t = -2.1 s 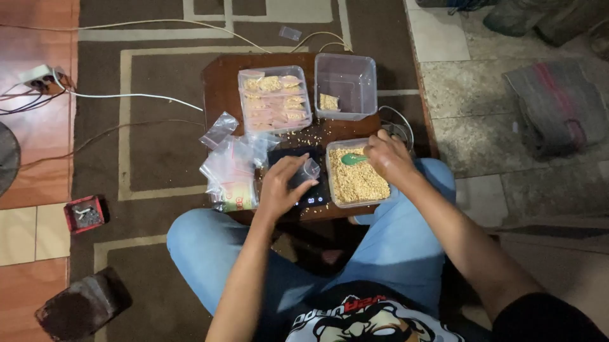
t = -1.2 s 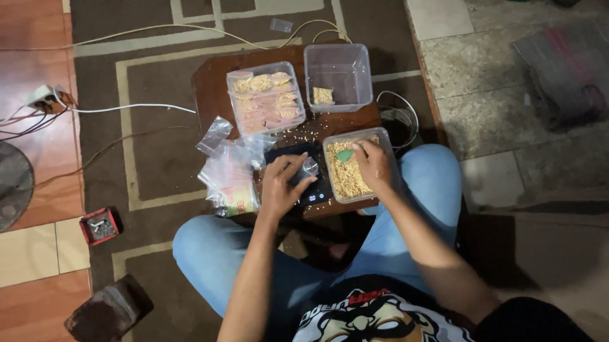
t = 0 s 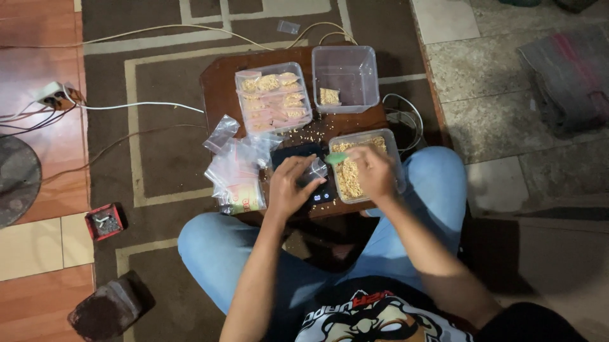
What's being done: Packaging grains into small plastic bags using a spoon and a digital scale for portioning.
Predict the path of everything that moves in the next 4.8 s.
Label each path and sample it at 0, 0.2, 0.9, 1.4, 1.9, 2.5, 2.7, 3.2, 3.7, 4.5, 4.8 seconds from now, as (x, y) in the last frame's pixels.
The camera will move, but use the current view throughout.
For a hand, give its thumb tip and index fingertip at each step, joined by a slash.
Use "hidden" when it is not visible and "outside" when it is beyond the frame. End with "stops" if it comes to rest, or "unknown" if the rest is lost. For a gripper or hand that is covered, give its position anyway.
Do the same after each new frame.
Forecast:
green plastic spoon: (341, 157) (362, 150) (363, 153) (329, 164) (355, 154) (355, 152) (326, 168) (352, 155) (360, 151) (361, 146) (357, 153)
right hand: (355, 150)/(350, 155) (372, 140)/(367, 143) (379, 143)/(368, 147) (343, 157)/(335, 157) (363, 147)/(356, 155) (372, 141)/(360, 147) (335, 158)/(330, 165) (362, 146)/(356, 152) (377, 143)/(366, 146) (372, 138)/(367, 148) (372, 144)/(361, 149)

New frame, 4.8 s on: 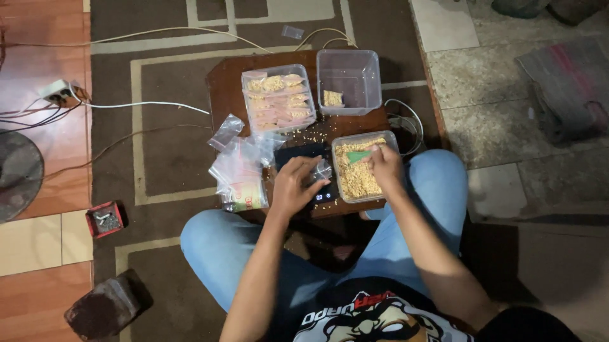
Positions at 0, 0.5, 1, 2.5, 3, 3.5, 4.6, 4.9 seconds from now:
green plastic spoon: (362, 156) (362, 155) (347, 156) (366, 146) (365, 151) (350, 156) (367, 153) (348, 159)

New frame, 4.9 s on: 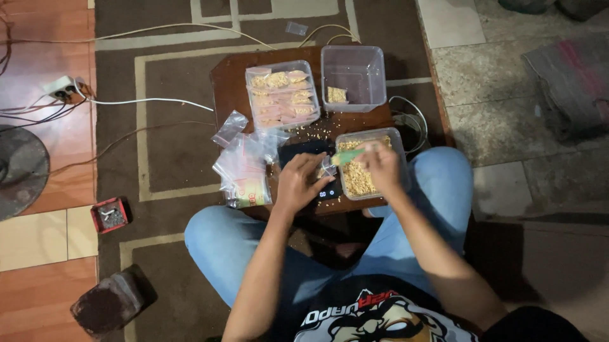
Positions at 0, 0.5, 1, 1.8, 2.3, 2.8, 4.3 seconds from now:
green plastic spoon: (349, 156) (367, 148) (370, 149) (354, 150) (367, 150) stops
right hand: (369, 144)/(359, 146) (373, 142)/(373, 154) (386, 143)/(375, 145) (374, 145)/(362, 146) (380, 146)/(369, 147) (389, 142)/(377, 142) (386, 144)/(373, 144)

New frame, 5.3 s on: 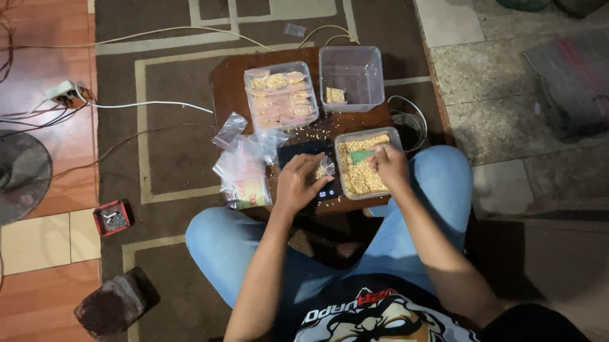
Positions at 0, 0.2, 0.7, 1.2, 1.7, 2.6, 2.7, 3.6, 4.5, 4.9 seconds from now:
green plastic spoon: (364, 156) (366, 152) (348, 157) (367, 146) (366, 149) (359, 143) (369, 139) (372, 141) (362, 139) (367, 142)
right hand: (379, 148)/(367, 151) (384, 145)/(374, 145) (368, 144)/(360, 150) (381, 139)/(371, 139) (384, 143)/(372, 143) (378, 138)/(366, 139) (389, 135)/(377, 135) (390, 134)/(379, 133) (375, 134)/(366, 137) (386, 136)/(376, 134)

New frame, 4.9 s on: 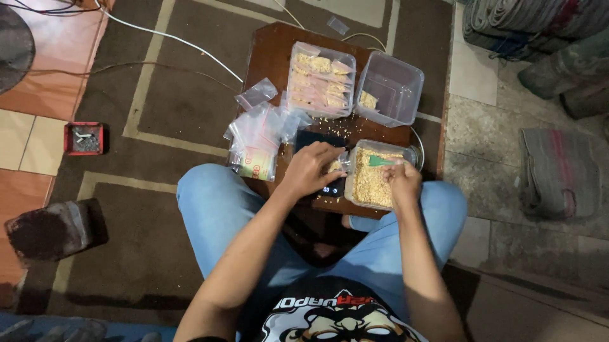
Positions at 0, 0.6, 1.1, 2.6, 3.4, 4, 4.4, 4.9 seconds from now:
left hand: (345, 176)/(338, 160) (345, 177)/(342, 155) (345, 173)/(343, 149) (345, 176)/(345, 154) stops

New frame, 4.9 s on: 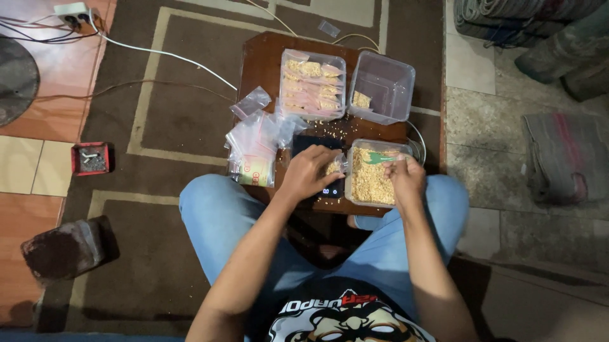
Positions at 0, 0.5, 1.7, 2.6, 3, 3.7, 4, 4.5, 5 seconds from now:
green plastic spoon: (380, 158) (374, 154) (351, 163) (374, 156) (378, 156) (378, 156) (381, 161) (379, 178) (379, 178)
small clear zip bag: (336, 165) (336, 166) (336, 168) (328, 153) (327, 154) (327, 156) (327, 154) (306, 152) (334, 227)
left hand: (342, 177)/(339, 155) (341, 176)/(340, 154) (341, 177)/(339, 158) (332, 166)/(329, 142) (334, 167)/(331, 136) (335, 172)/(332, 147) (329, 169)/(328, 158) (312, 156)/(313, 156) (332, 221)/(331, 222)
right hand: (403, 157)/(393, 153) (392, 154)/(382, 153) (370, 158)/(361, 164) (395, 159)/(382, 155) (398, 158)/(386, 156) (399, 157)/(386, 155) (386, 160)/(384, 158) (391, 173)/(399, 163) (338, 220)/(341, 224)

